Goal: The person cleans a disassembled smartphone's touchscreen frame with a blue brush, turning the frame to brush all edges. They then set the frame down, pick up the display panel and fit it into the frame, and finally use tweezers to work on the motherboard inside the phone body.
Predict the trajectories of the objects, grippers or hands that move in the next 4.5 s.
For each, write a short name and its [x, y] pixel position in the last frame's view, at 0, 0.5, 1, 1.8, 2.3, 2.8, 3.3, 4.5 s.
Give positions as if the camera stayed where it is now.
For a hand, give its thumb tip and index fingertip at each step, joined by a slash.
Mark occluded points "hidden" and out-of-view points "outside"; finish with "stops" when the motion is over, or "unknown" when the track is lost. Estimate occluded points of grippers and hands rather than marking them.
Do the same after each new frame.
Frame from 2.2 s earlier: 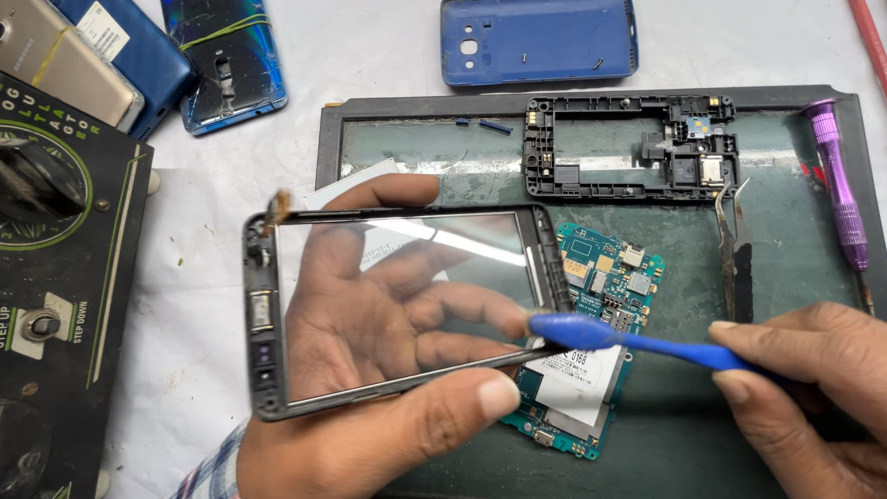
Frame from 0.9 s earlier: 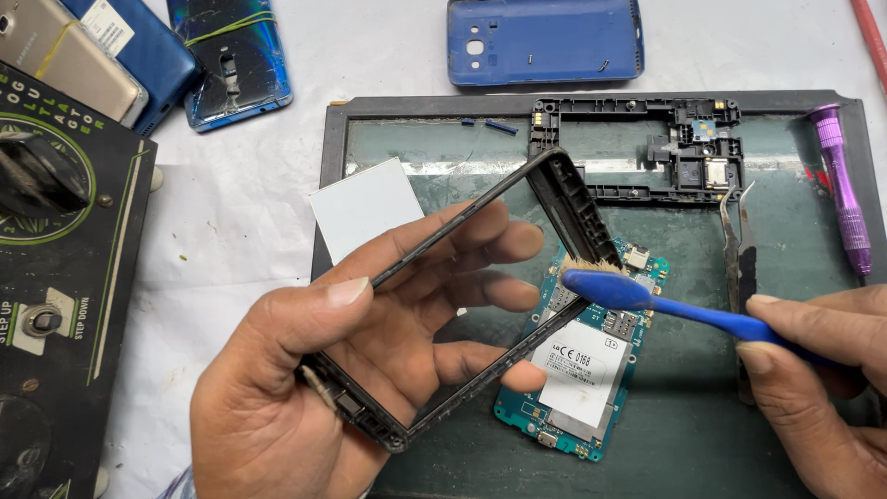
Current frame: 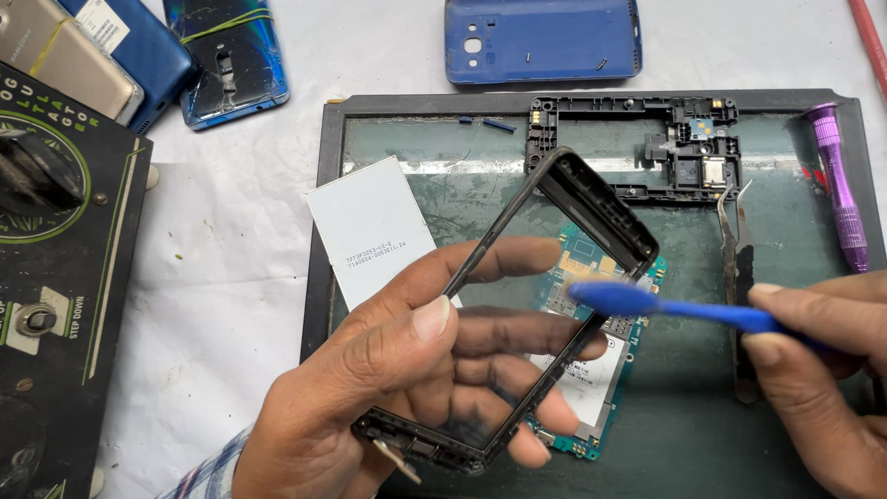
black touchscreen frame with clear glass: [506, 316] [501, 306] [496, 295] [486, 295] [488, 301] [485, 298] [482, 285] [492, 296]
blue toothbrush: [721, 315] [687, 346] [659, 376] [656, 385] [665, 368] [652, 395] [670, 372] [682, 368]
left hand: [427, 300]/[518, 263] [440, 289]/[523, 241] [419, 270]/[522, 243] [431, 274]/[512, 239] [440, 286]/[515, 245] [438, 285]/[510, 247] [395, 250]/[514, 237] [452, 283]/[482, 230]
right hand: [758, 342]/[770, 286] [713, 370]/[720, 323] [693, 388]/[696, 343] [693, 395]/[700, 352] [700, 379]/[714, 338] [693, 408]/[697, 362] [707, 383]/[719, 344] [723, 387]/[735, 334]

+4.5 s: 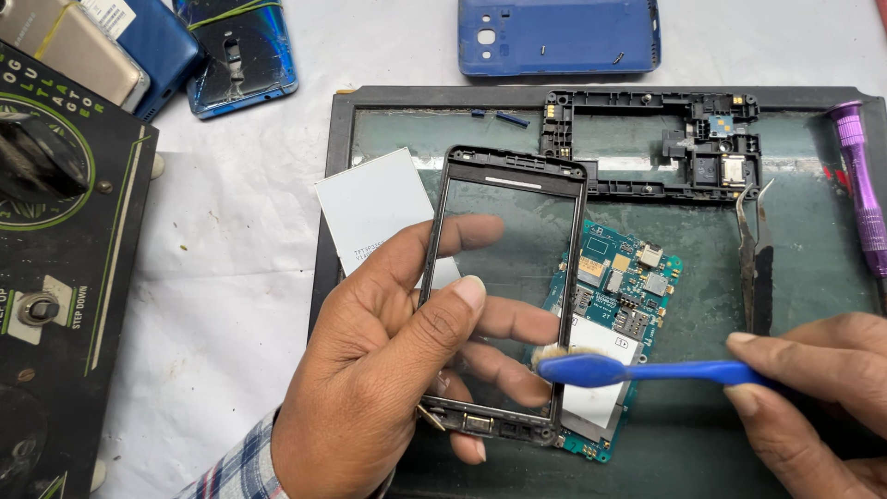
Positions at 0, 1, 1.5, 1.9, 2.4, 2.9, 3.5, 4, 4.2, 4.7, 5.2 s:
black touchscreen frame with clear glass: [502, 294] [493, 287] [494, 288] [543, 320] [569, 348] [519, 341] [500, 322] [502, 339] [518, 346] [513, 344] [503, 321]
blue toothbrush: [690, 370] [708, 370] [706, 372] [755, 305] [754, 319] [735, 303] [683, 370] [683, 364] [708, 331] [708, 329] [677, 395]
left hand: [462, 279]/[491, 226] [454, 275]/[485, 221] [452, 275]/[483, 221] [490, 326]/[515, 265] [522, 354]/[551, 310] [462, 345]/[509, 310] [423, 268]/[525, 238] [445, 286]/[532, 235] [462, 293]/[541, 247] [459, 293]/[536, 250] [450, 316]/[495, 207]
right hand: [732, 390]/[746, 336] [744, 391]/[760, 332] [750, 395]/[762, 339] [786, 351]/[819, 318] [776, 350]/[795, 309] [770, 341]/[800, 303] [723, 390]/[741, 342] [725, 383]/[747, 338] [755, 366]/[778, 318] [745, 366]/[769, 317] [712, 409]/[721, 364]

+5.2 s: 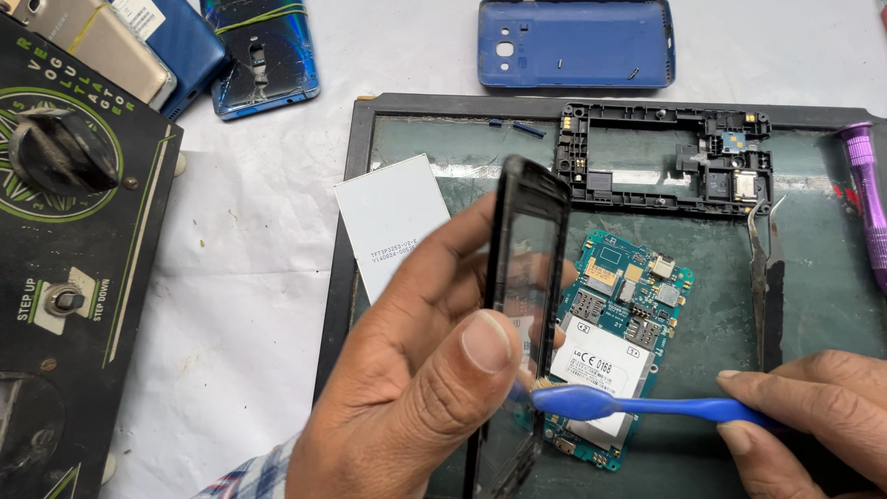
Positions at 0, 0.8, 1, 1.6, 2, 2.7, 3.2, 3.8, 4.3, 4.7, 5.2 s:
black touchscreen frame with clear glass: [521, 326] [432, 315] [434, 312] [452, 321] [479, 344] [469, 323] [472, 336] [465, 325] [464, 325] [462, 322] [472, 331]
blue toothbrush: [682, 408] [701, 389] [701, 402] [705, 371] [694, 373] [692, 401] [715, 346] [713, 352] [707, 366] [707, 377] [725, 332]
left hand: [478, 317]/[511, 215] [485, 400]/[436, 157] [495, 402]/[430, 160] [540, 430]/[493, 191] [542, 457]/[555, 245] [555, 437]/[524, 225] [550, 451]/[537, 234] [542, 445]/[532, 228] [534, 441]/[524, 229] [524, 432]/[526, 228] [536, 459]/[537, 239]
right hand: [718, 423]/[727, 378] [739, 416]/[741, 367] [732, 421]/[735, 374] [732, 396]/[737, 357] [726, 396]/[736, 358] [725, 416]/[725, 372] [741, 378]/[755, 339] [744, 384]/[762, 342] [743, 400]/[753, 355] [741, 405]/[756, 361] [756, 360]/[781, 320]

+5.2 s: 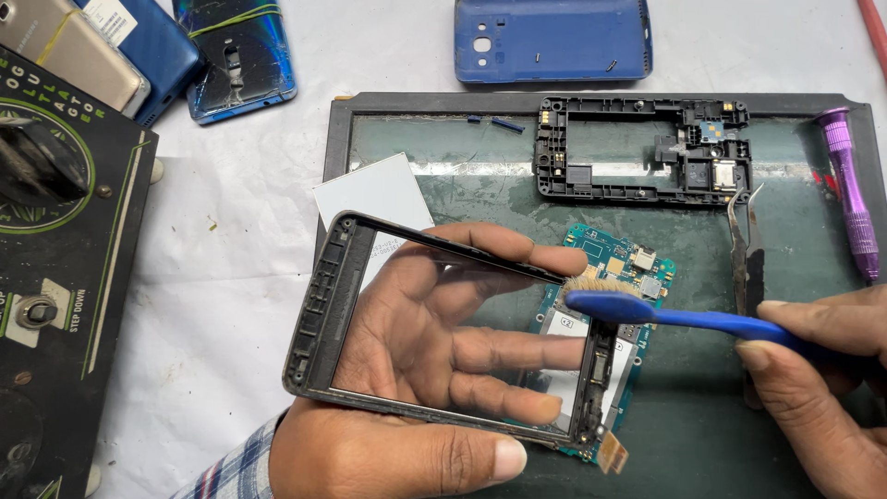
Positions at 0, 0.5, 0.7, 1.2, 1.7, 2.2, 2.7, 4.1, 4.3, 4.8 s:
black touchscreen frame with clear glass: [452, 330] [448, 327] [443, 318] [446, 323] [440, 317] [455, 332] [455, 336] [511, 352] [509, 353] [525, 359]
blue toothbrush: [714, 322] [702, 346] [691, 371] [704, 336] [685, 385] [781, 275] hidden [872, 187] stops
left hand: [516, 457]/[517, 235] [500, 438]/[516, 228] [499, 428]/[512, 227] [516, 432]/[517, 221] [504, 425]/[508, 224] [502, 450]/[522, 237] [498, 454]/[527, 246] [532, 415]/[542, 315] [525, 396]/[541, 319] [534, 382]/[550, 328]
right hand: [745, 349]/[769, 308] [733, 376]/[753, 332] [728, 396]/[740, 351] [733, 366]/[756, 329] [722, 401]/[730, 355] [784, 347]/[799, 311] unknown

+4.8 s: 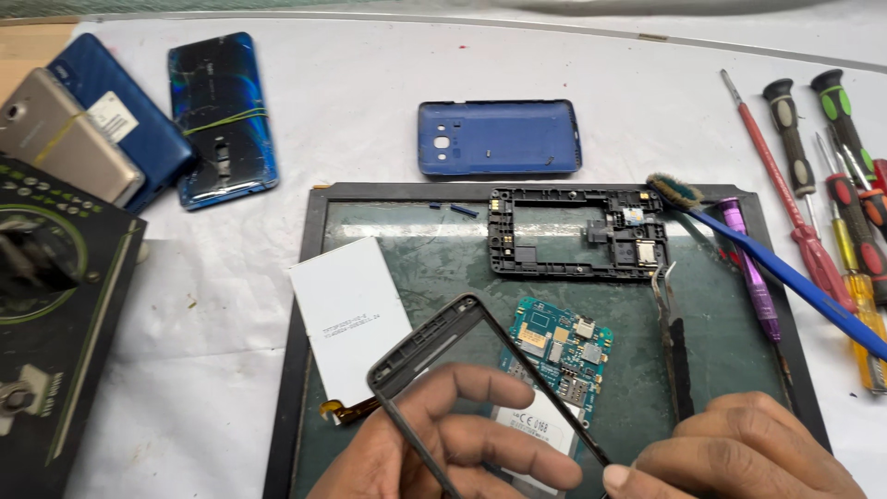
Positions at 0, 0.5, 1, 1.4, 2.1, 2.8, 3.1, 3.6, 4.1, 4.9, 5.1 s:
black touchscreen frame with clear glass: [492, 423] [575, 397] [656, 417] [650, 394] [611, 413] [684, 416] [708, 410] [698, 412] [697, 410] [775, 361] [765, 365]
black plastic phone midframe: [578, 234] [578, 234] [578, 234] [578, 234] [578, 234] [578, 234] [578, 234] [569, 225] [522, 238] [576, 313] [519, 330]
left hand: [493, 448]/[514, 391] [462, 446]/[452, 332] [495, 435]/[489, 397] [515, 462]/[508, 464] outside outside [537, 310]/[538, 175] [512, 267]/[507, 129] [494, 286]/[469, 148] [457, 369]/[524, 341] [444, 394]/[519, 356]
right hand: outside/[626, 472] [714, 471]/[687, 438] [769, 385]/[737, 386] [711, 394]/[700, 325] [688, 436]/[650, 383] [718, 482]/[626, 347] [750, 455]/[641, 337] [740, 469]/[632, 347] [742, 466]/[634, 346] [794, 430]/[693, 305] [773, 428]/[689, 308]

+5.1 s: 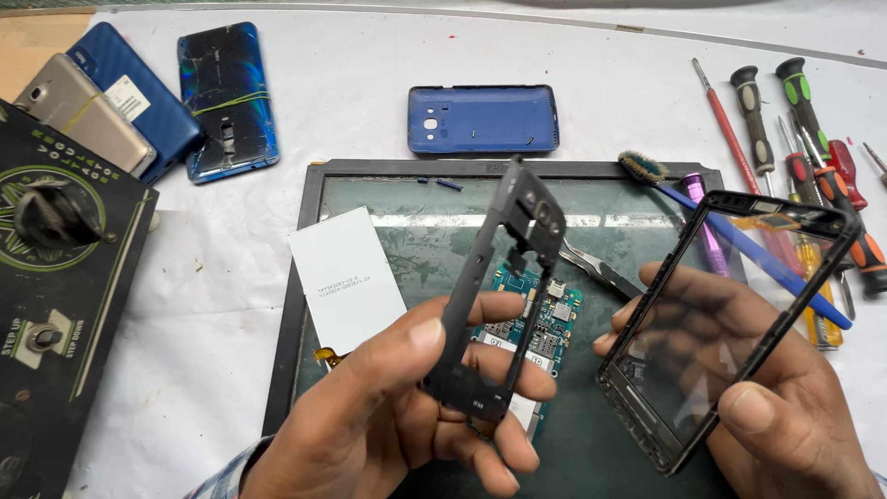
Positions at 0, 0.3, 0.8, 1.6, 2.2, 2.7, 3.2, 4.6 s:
black touchscreen frame with clear glass: [725, 327] [725, 337] [724, 337] [707, 332] [714, 334] [704, 330] [697, 330] [705, 331]
black plastic phone midframe: [496, 288] [472, 328] [501, 367] [431, 310] [456, 348] [410, 276] [477, 229] [470, 238]
left hand: [422, 333]/[499, 317] [449, 438]/[500, 338] [491, 415]/[484, 367] [401, 369]/[404, 331] [410, 379]/[455, 292] [360, 288]/[384, 237] [445, 256]/[459, 204] [444, 274]/[424, 216]
right hand: [724, 377]/[663, 282] [727, 392]/[659, 287] [723, 389]/[659, 289] [732, 394]/[645, 291] [757, 374]/[650, 299] [748, 375]/[646, 297] stops

